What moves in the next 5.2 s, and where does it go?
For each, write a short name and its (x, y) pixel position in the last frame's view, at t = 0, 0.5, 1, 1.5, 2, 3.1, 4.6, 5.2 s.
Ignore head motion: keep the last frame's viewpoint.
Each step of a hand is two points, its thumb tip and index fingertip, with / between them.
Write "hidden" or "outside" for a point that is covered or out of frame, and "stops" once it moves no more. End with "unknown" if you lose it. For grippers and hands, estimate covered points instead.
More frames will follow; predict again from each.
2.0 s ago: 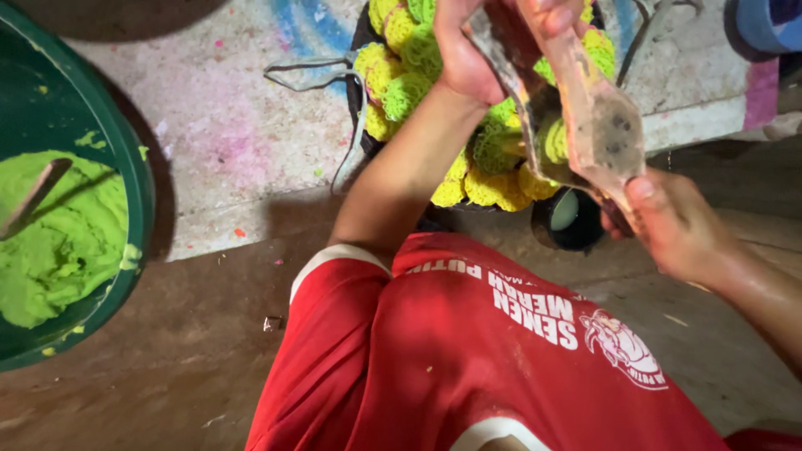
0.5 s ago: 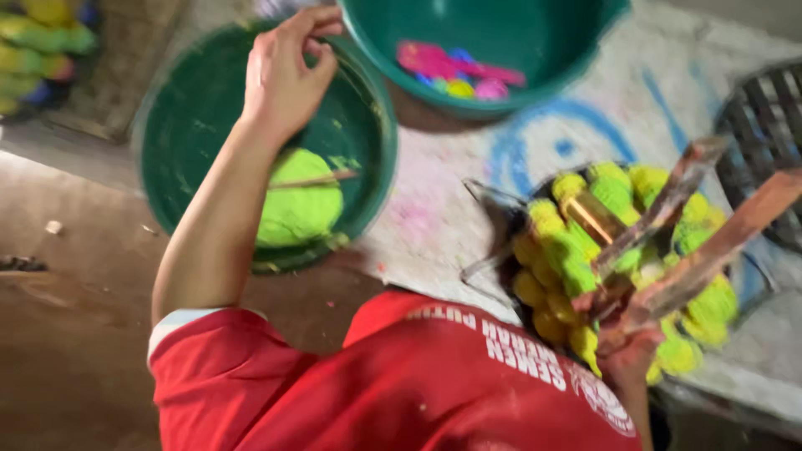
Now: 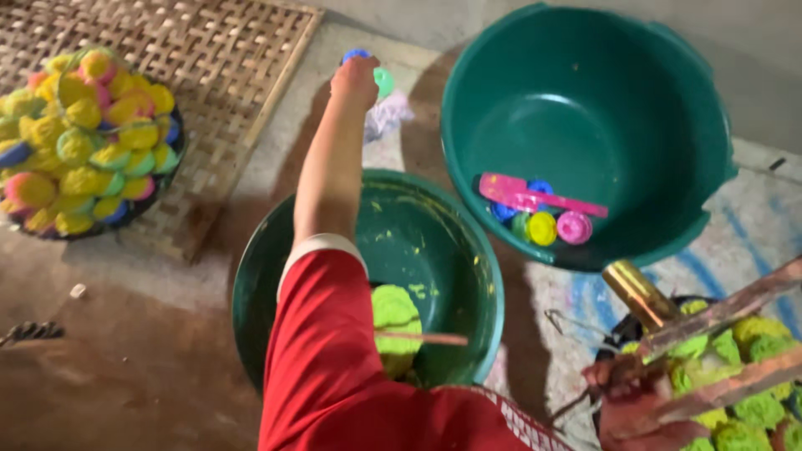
wooden dough press with brass tube: (702, 357) (722, 363) outside outside outside outside outside outside
mint green plastic mold: (382, 83) (368, 94) (627, 98) outside (770, 363) hidden hidden hidden
blue plastic mold: (356, 58) (451, 80) (649, 125) outside outside stops
left hand: (368, 81)/(378, 61) (360, 114)/(367, 79) (607, 87)/(644, 87) outside (773, 364)/(779, 349) outside outside outside
right hand: (694, 396)/(631, 364) (728, 399)/(671, 357) outside outside outside outside outside outside

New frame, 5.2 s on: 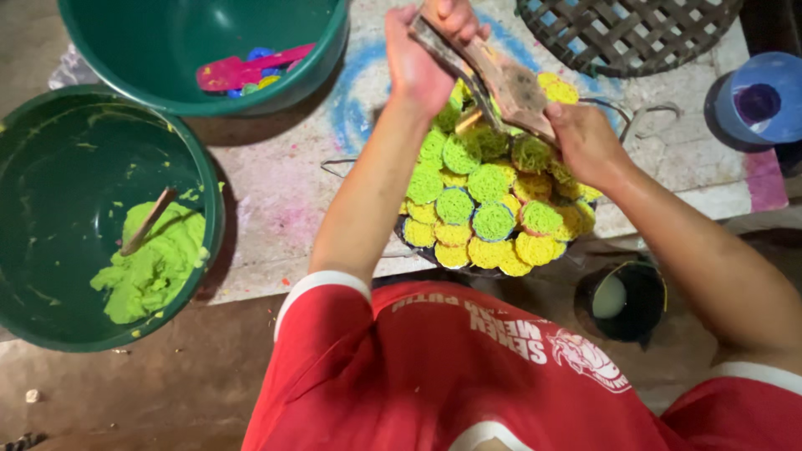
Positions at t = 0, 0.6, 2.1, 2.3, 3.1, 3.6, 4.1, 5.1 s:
wooden dough press with brass tube: (499, 90) (539, 58) outside outside outside outside outside outside
wooden dough spatula: (148, 222) (148, 222) (161, 286) (163, 227) (135, 296) (113, 307) (101, 312) (50, 331)
left hand: outside/(447, 11) (421, 190)/(438, 119) outside outside outside (9, 379)/outside outside (14, 381)/outside
right hand: (552, 108)/(562, 145) (582, 107)/(563, 132) (104, 342)/(100, 319) (114, 281)/(91, 270) (37, 372)/(44, 348) outside outside outside

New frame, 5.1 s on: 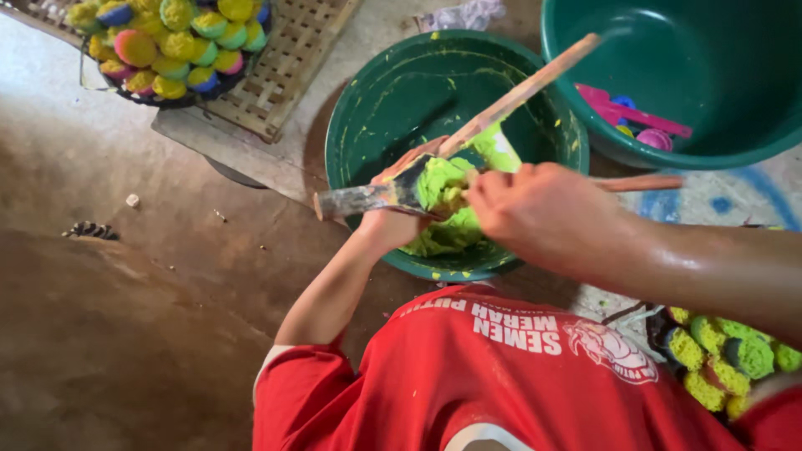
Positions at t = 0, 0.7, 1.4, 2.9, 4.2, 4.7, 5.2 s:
wooden dough press with brass tube: (436, 173) (359, 118) (353, 96) outside outside outside outside
wooden dough spatula: (576, 185) (510, 137) (443, 175) (464, 163) stops
left hand: (456, 197)/(445, 136) (390, 124)/(355, 81) (352, 97)/(325, 64) outside outside outside outside
right hand: (499, 205)/(495, 188) (541, 171)/(536, 138) (471, 195)/(460, 167) outside outside outside outside

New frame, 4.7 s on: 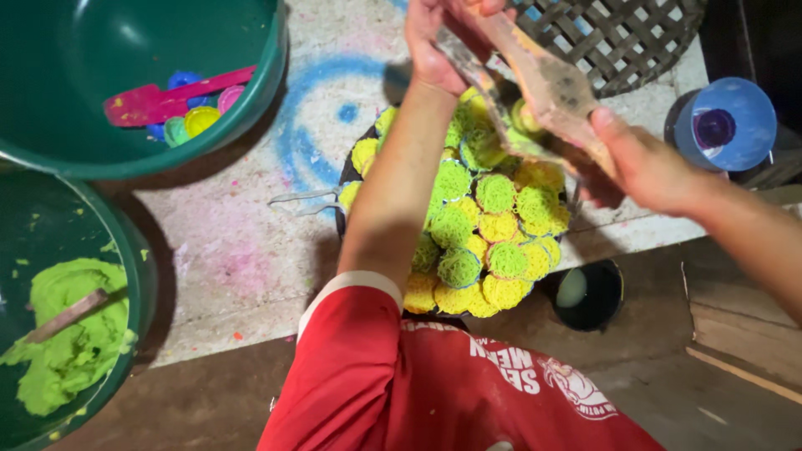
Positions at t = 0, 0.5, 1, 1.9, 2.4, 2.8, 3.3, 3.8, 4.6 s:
wooden dough press with brass tube: (536, 100) (539, 87) (589, 82) (702, 259) (707, 265) (679, 260) (586, 239) (551, 239) (533, 244)
pink plastic spatula: (173, 98) (173, 98) (173, 98) (173, 98) (173, 98) (173, 98) (204, 170) (146, 97) (149, 96)
blue plastic mold: (186, 85) (186, 85) (186, 85) (186, 85) (186, 85) (186, 85) (186, 85) (186, 85) (257, 181)
left hand: outside outside (438, 164)/(464, 126) (460, 164)/(471, 162) (467, 175)/(467, 169) (412, 137)/(439, 107) (188, 192)/(186, 166) (178, 136)/(159, 108) (248, 205)/(284, 170)
right hand: (594, 111)/(564, 167) (604, 107)/(571, 155) (634, 120)/(577, 135) (718, 321)/(661, 260) (715, 325)/(663, 268) (696, 317)/(648, 258) (591, 267)/(559, 264) (559, 279)/(538, 269) (542, 273)/(521, 264)

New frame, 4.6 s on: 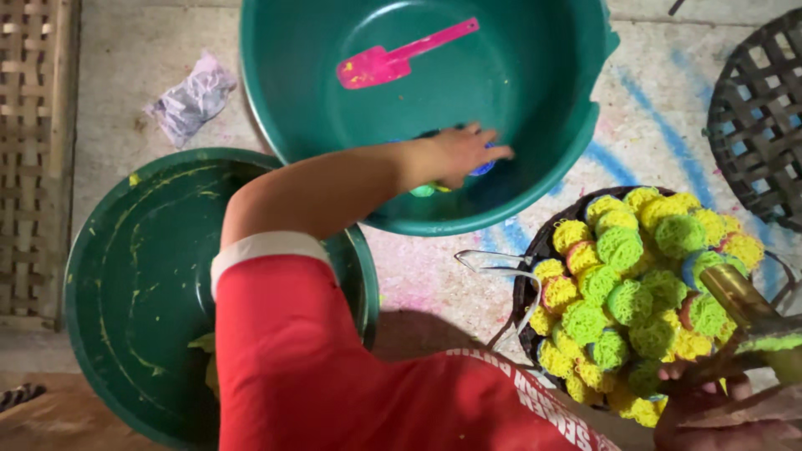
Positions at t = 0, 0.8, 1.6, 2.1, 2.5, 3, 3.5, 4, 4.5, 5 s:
wooden dough press with brass tube: (764, 341) (777, 363) outside outside outside outside outside outside outside outside
blue plastic mold: (481, 160) (457, 176) (754, 272) (767, 303) (717, 204) (705, 297) (677, 321) stops
blue plastic mold: (423, 132) (423, 132) (423, 132) (423, 132) (423, 132) (423, 132) (423, 132) (461, 77) (721, 274) (667, 294)
left hand: (456, 178)/(510, 158) (434, 183)/(470, 173) (683, 282)/(748, 241) (696, 315)/(745, 268) (659, 213)/(700, 172) (631, 303)/(680, 250) unknown
right hand: (769, 377)/(730, 351) (799, 439)/(748, 367) outside outside outside outside outside/(791, 400) outside outside outside/(795, 380)

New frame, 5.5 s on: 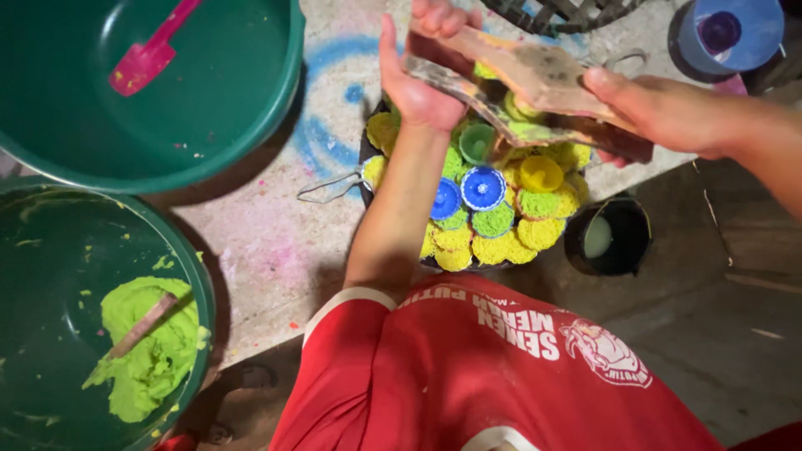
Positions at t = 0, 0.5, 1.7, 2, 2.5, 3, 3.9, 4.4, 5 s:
wooden dough press with brass tube: (526, 90) (507, 83) (507, 71) (507, 58) (571, 22) (429, 303) (296, 401) (361, 340) (203, 441)
left hand: (380, 14)/(418, 17) (371, 11)/(400, 23) outside/(405, 6) outside (445, 145)/(458, 88) (446, 289)/(465, 237) (238, 417)/(266, 394) (367, 385)/(365, 361) outside/(226, 443)
right hand: (590, 80)/(589, 147) (558, 81)/(576, 136) (563, 64)/(578, 113) (572, 63)/(572, 111) (626, 40)/(599, 87) (517, 335)/(520, 235) (468, 328)/(460, 315) (466, 447)/outside outside

